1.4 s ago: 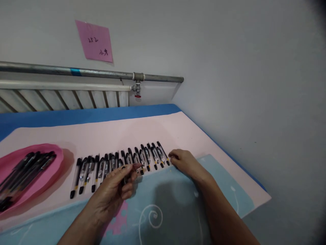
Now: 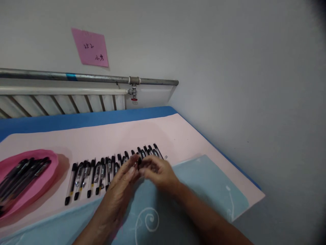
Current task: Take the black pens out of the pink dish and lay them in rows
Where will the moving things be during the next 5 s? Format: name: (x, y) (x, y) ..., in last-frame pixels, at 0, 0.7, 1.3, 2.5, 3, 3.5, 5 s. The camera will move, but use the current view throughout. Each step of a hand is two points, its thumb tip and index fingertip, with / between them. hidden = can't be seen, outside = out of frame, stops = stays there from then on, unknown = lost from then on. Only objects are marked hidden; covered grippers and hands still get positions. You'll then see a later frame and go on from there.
clear pen cap with black clip: (140, 163) (163, 152) stops
left hand: (131, 166)/(135, 156) (109, 159)/(114, 156) (75, 154)/(83, 152) (22, 162)/(24, 161) (33, 172)/(28, 173) (43, 174)/(37, 172) (95, 158)/(95, 155)
right hand: (144, 167)/(143, 162) (164, 150)/(163, 151) (168, 153)/(166, 156) unknown

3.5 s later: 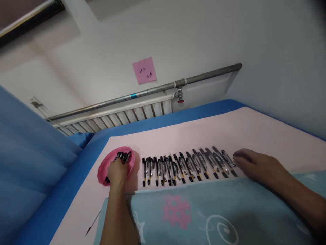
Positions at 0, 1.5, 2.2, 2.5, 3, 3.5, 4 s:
left hand: (129, 163)/(125, 162) (162, 156)/(160, 154) (176, 160)/(178, 158) stops
right hand: (236, 157)/(232, 157) (204, 189)/(202, 193) (203, 189)/(200, 190) (204, 188)/(200, 187) (202, 182)/(200, 186) (202, 182)/(200, 184) (202, 181)/(201, 189)

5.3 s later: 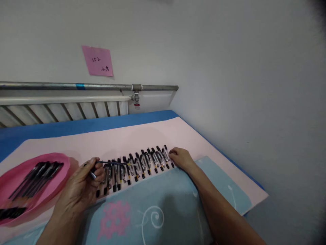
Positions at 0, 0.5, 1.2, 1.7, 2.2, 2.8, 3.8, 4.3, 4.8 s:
thin black pen refill: (115, 163) (117, 165) (129, 170) (138, 172) (172, 149) (169, 153) (170, 155) (170, 155) hidden
clear pen cap with black clip: (92, 174) (94, 175) (106, 179) (124, 177) (118, 179) hidden hidden hidden (132, 176)
small metal pen tip: hidden hidden hidden hidden hidden hidden (146, 176) (161, 165) (171, 157)
left hand: (97, 161)/(97, 161) (99, 161)/(99, 162) (113, 162)/(113, 163) (131, 163)/(129, 166) (123, 165)/(123, 161) (127, 166)/(124, 165) (145, 174)/(141, 179) (137, 171)/(137, 167) (135, 169)/(135, 164)
right hand: (171, 154)/(168, 154) (171, 154)/(167, 154) (165, 153)/(162, 155) (145, 177)/(141, 175) (174, 151)/(171, 151) (173, 152)/(169, 153) (147, 181)/(144, 175) (177, 154)/(174, 155) (175, 156)/(171, 157)

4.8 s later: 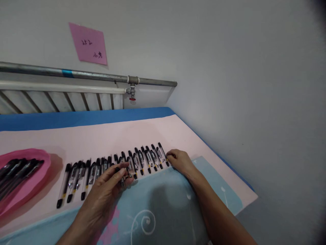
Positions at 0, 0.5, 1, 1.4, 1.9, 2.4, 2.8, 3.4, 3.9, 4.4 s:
clear pen cap with black clip: (122, 178) (127, 178) (127, 179) (126, 179) (126, 179) (126, 180) (127, 181) (136, 180) (167, 148) (165, 152)
left hand: (127, 170)/(126, 164) (129, 171)/(128, 165) (130, 172)/(128, 166) (130, 172)/(128, 166) (130, 172)/(128, 167) (132, 173)/(129, 168) (131, 173)/(129, 168) (135, 175)/(133, 168) (129, 170)/(128, 165) (121, 167)/(121, 163)
right hand: (170, 156)/(165, 156) (172, 152)/(166, 152) (171, 156)/(166, 154) (171, 156)/(166, 156) (172, 156)/(168, 158) (171, 157)/(168, 158) (170, 156)/(169, 160) (152, 174)/(148, 173) (167, 150)/(166, 148) (167, 150)/(166, 153)

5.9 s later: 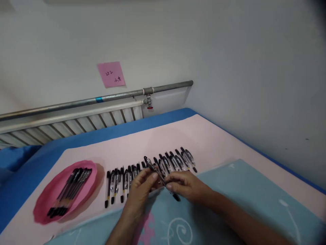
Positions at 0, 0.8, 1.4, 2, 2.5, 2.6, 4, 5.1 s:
black pen with clear barrel: (162, 179) (166, 189) (165, 186) (166, 183) (165, 182) (165, 181) (195, 153) (192, 158)
thin black pen refill: hidden hidden hidden hidden hidden hidden (138, 172) (158, 176)
clear pen cap with black clip: hidden hidden hidden hidden hidden hidden (116, 177) (133, 180)
left hand: (156, 172)/(157, 170) (148, 170)/(149, 168) (146, 170)/(146, 167) (145, 169)/(145, 166) (145, 170)/(145, 166) (145, 170)/(145, 166) (119, 168)/(120, 164) (138, 172)/(139, 169)
right hand: (168, 186)/(164, 188) (170, 192)/(168, 197) (169, 190)/(167, 198) (170, 186)/(167, 187) (169, 184)/(168, 189) (169, 185)/(169, 185) (198, 155)/(196, 155) (190, 164)/(186, 164)

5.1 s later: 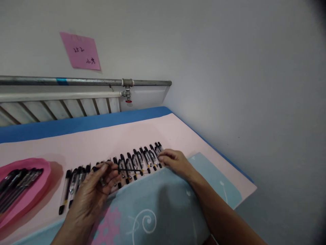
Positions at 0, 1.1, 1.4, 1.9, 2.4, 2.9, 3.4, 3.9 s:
thin black pen refill: (129, 170) (167, 148) (166, 148) stops
clear pen cap with black clip: (100, 176) (112, 174) (114, 175) (125, 181) (130, 181) (127, 181) (125, 181) (125, 182)
small metal pen tip: hidden hidden (122, 171) (136, 176) (143, 178) (159, 163) (169, 152) (169, 150)
left hand: (107, 168)/(108, 164) (123, 173)/(121, 171) (124, 173)/(123, 173) (138, 177)/(136, 180) (141, 177)/(140, 183) (138, 176)/(141, 178) (135, 176)/(140, 180) (132, 174)/(137, 174)
right hand: (160, 157)/(157, 158) (171, 152)/(168, 152) (170, 151)/(167, 152) (153, 166)/(150, 164) (143, 184)/(136, 180) (170, 148)/(171, 153) (171, 150)/(168, 151) (171, 148)/(168, 150)

